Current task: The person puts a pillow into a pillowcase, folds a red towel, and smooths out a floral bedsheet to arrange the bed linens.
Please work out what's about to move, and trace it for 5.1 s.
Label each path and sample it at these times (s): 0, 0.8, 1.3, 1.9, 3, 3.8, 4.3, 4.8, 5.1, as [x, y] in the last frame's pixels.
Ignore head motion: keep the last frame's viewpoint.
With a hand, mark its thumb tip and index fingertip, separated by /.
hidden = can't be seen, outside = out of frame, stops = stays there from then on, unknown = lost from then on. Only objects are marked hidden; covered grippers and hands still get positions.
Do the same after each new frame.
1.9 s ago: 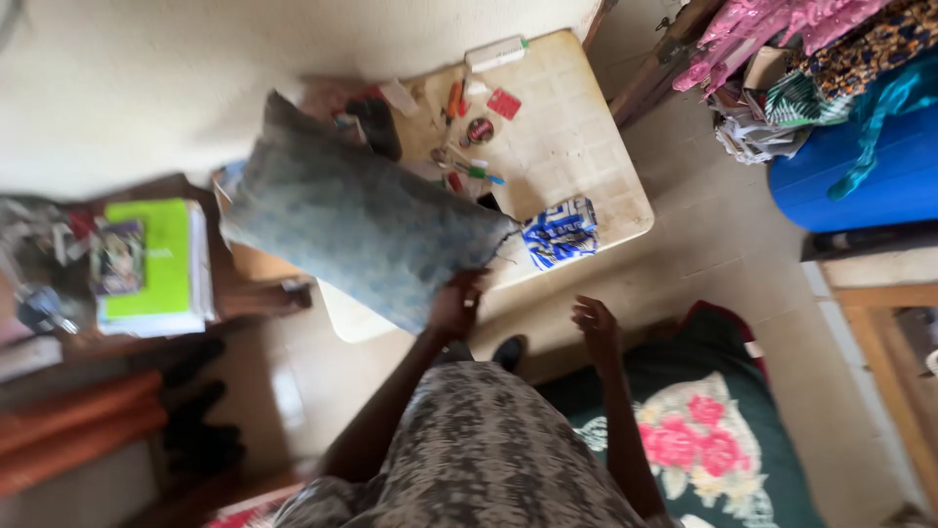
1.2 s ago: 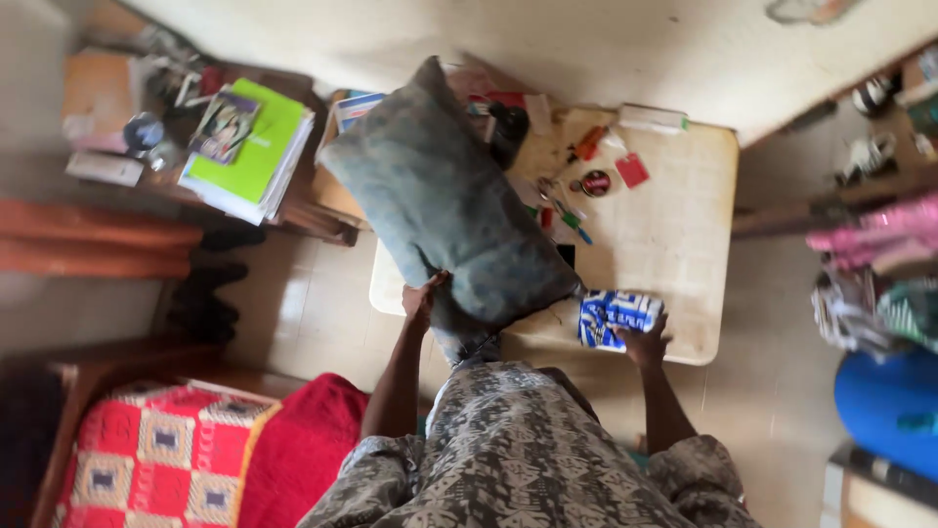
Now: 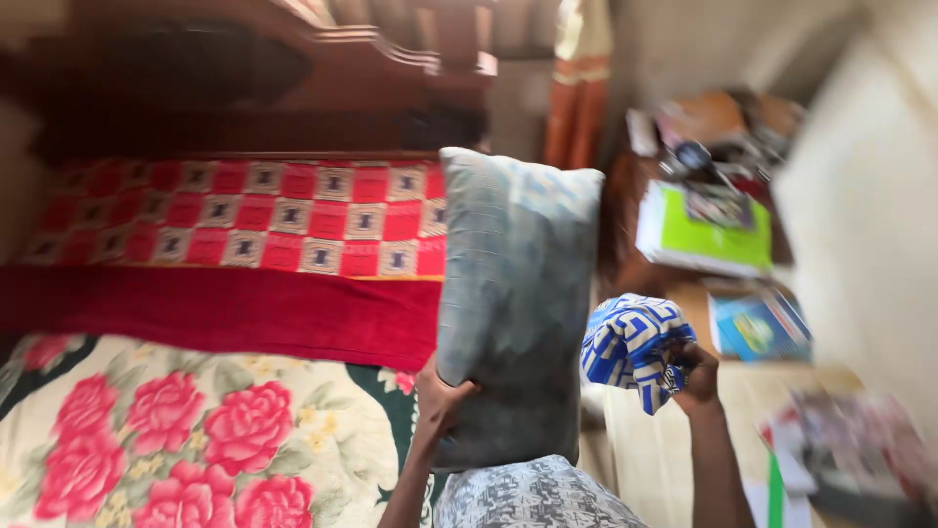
grey patterned pillow: [516, 308] [512, 89] [509, 42] outside outside stops
blue and white patterned pillowcase: [638, 349] [634, 83] outside outside outside outside outside outside outside
left hand: [475, 384]/[455, 353] [474, 169]/[420, 146] [481, 138]/[456, 137] [478, 80]/[460, 66] [402, 79]/[388, 80] outside outside [334, 60]/[317, 63] [311, 74]/[282, 59]
right hand: [685, 344]/[672, 337] [631, 136]/[631, 106] outside outside outside outside outside outside outside

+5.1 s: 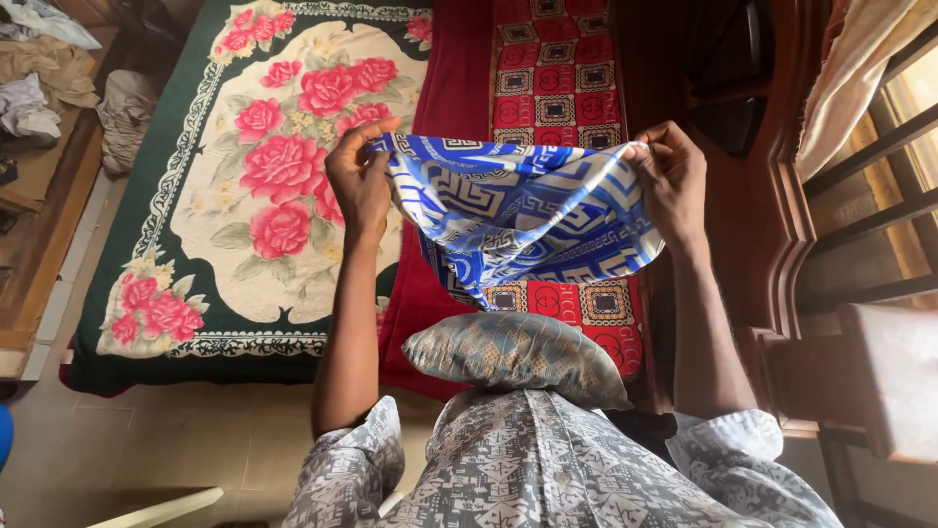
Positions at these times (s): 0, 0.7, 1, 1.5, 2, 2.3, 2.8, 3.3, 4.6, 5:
grey patterned pillow: [517, 356] [517, 356] [517, 356] [517, 356] [517, 356] [517, 356] [517, 356] [531, 280] [559, 267] [567, 245]
blue and white patterned pillowcase: [513, 213] [522, 224] [509, 258] [509, 255] [509, 252] [516, 281] [517, 333] [528, 238] [552, 227] [560, 210]
left hand: [389, 150]/[389, 123] [409, 182]/[420, 174] [473, 211]/[489, 205] [398, 228]/[413, 204] [401, 211]/[410, 199] [419, 289]/[426, 279] [414, 383]/[419, 345] [469, 257]/[447, 235] [491, 261]/[504, 234] [499, 250]/[515, 228]
right hand: [625, 147]/[633, 150] [626, 196]/[622, 182] [557, 264]/[562, 256] [607, 231]/[616, 207] [596, 225]/[607, 209] [616, 286]/[623, 272] [654, 386]/[642, 374] [653, 286]/[656, 287] [635, 271]/[629, 262] [634, 252]/[626, 246]

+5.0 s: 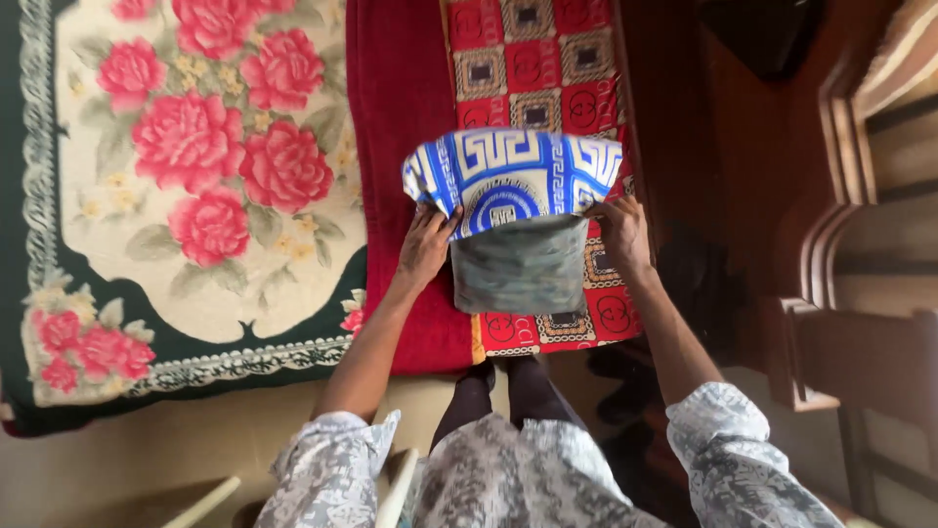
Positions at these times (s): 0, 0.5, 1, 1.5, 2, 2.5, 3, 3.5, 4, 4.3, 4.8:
grey patterned pillow: [517, 252] [512, 236] [505, 214] [508, 247] [507, 276] [534, 289] [543, 292] [537, 274] [535, 248] [525, 237] [512, 225]
blue and white patterned pillowcase: [510, 176] [494, 168] [488, 155] [488, 175] [484, 196] [500, 202] [495, 225] [513, 256] [518, 226] [526, 205] [520, 209]
left hand: [445, 233]/[460, 206] [450, 224]/[463, 204] [438, 189]/[422, 180] [434, 232]/[436, 219] [439, 286]/[440, 279] [427, 272]/[435, 285] [407, 268]/[414, 262] [396, 270]/[398, 254] [374, 242]/[374, 250] [364, 227]/[359, 225] [369, 204]/[358, 213]
right hand: [600, 217]/[590, 212] [572, 205]/[564, 202] [565, 199]/[566, 187] [561, 213]/[559, 203] [572, 268]/[567, 249] [610, 262]/[605, 264] [643, 262]/[626, 254] [640, 221]/[621, 215] [653, 200]/[657, 195] [687, 167]/[687, 154] [690, 172]/[676, 162]

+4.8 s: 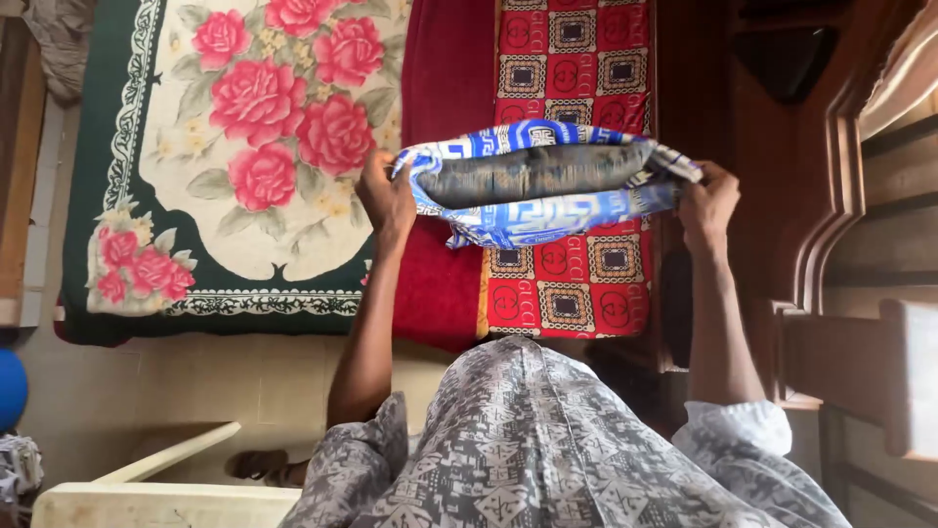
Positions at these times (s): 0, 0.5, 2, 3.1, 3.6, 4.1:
grey patterned pillow: [539, 176] [547, 211] hidden hidden hidden hidden
blue and white patterned pillowcase: [542, 191] [559, 206] [549, 212] [527, 195] [530, 232] [540, 222]
left hand: [414, 167]/[404, 172] [396, 187]/[388, 182] [564, 255]/[604, 204] [672, 198]/[699, 187] [625, 194]/[653, 179] [647, 195]/[682, 186]
right hand: [693, 180]/[682, 171] [741, 185]/[726, 159] [734, 216]/[757, 179] [619, 227]/[637, 204] [650, 218]/[634, 229] [685, 227]/[654, 219]

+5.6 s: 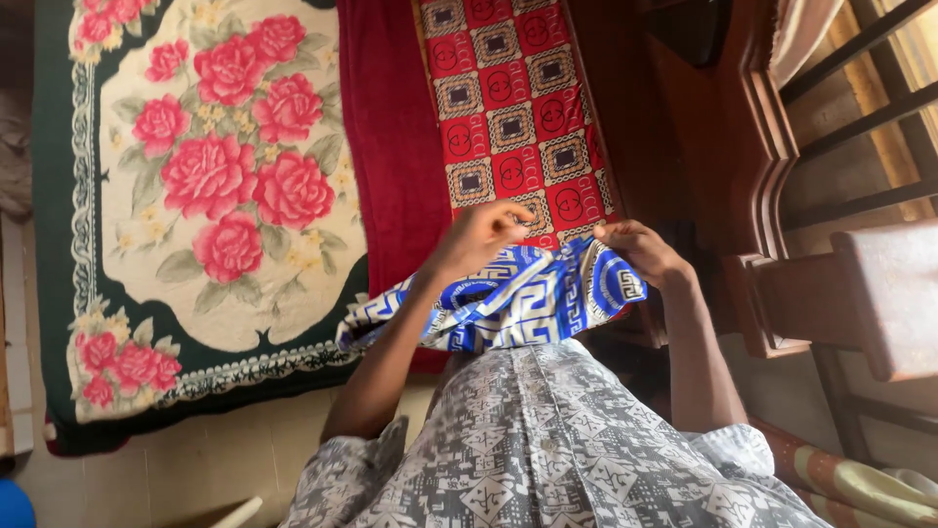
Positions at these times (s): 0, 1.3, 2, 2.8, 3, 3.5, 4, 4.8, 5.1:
blue and white patterned pillowcase: [498, 296] [481, 313] [491, 309] [475, 317] [476, 316] [482, 315] [500, 313] [492, 316] [490, 319]
left hand: [527, 235]/[528, 223] [376, 299]/[359, 275] [357, 273]/[366, 268] [361, 274]/[374, 272] [361, 279]/[375, 264] [383, 310]/[382, 301] [381, 288]/[390, 292] [333, 303]/[358, 302] [377, 314]/[381, 314]
right hand: [597, 234]/[587, 245] [410, 271]/[398, 250] [396, 284]/[397, 283] [384, 270]/[373, 274] [396, 266]/[396, 272] [441, 299]/[432, 278] [590, 288]/[588, 286] [586, 289]/[590, 293] [601, 308]/[594, 306]

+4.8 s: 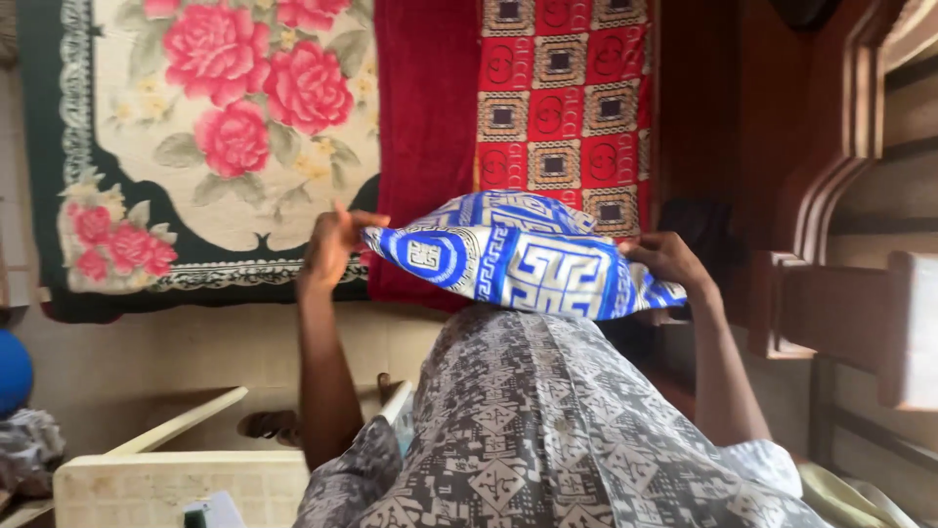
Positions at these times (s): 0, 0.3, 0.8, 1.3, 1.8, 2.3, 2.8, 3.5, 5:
blue and white patterned pillowcase: [520, 260] [516, 263] [514, 257] [519, 253] [530, 261] [568, 240] [601, 189] [581, 238] [578, 209]
left hand: [359, 217]/[384, 221] [400, 237]/[404, 237] [364, 223]/[384, 230] [395, 239]/[404, 228] [436, 245]/[412, 190] [480, 227]/[434, 174] [449, 271]/[443, 252] [522, 306]/[550, 321] [466, 262]/[501, 269]
right hand: [622, 250]/[624, 254] [635, 272]/[626, 268] [653, 261]/[620, 255] [616, 256]/[606, 233] [553, 301]/[556, 254] [525, 243]/[564, 197] [629, 189]/[658, 167] [602, 273]/[612, 258] [646, 307]/[628, 303]

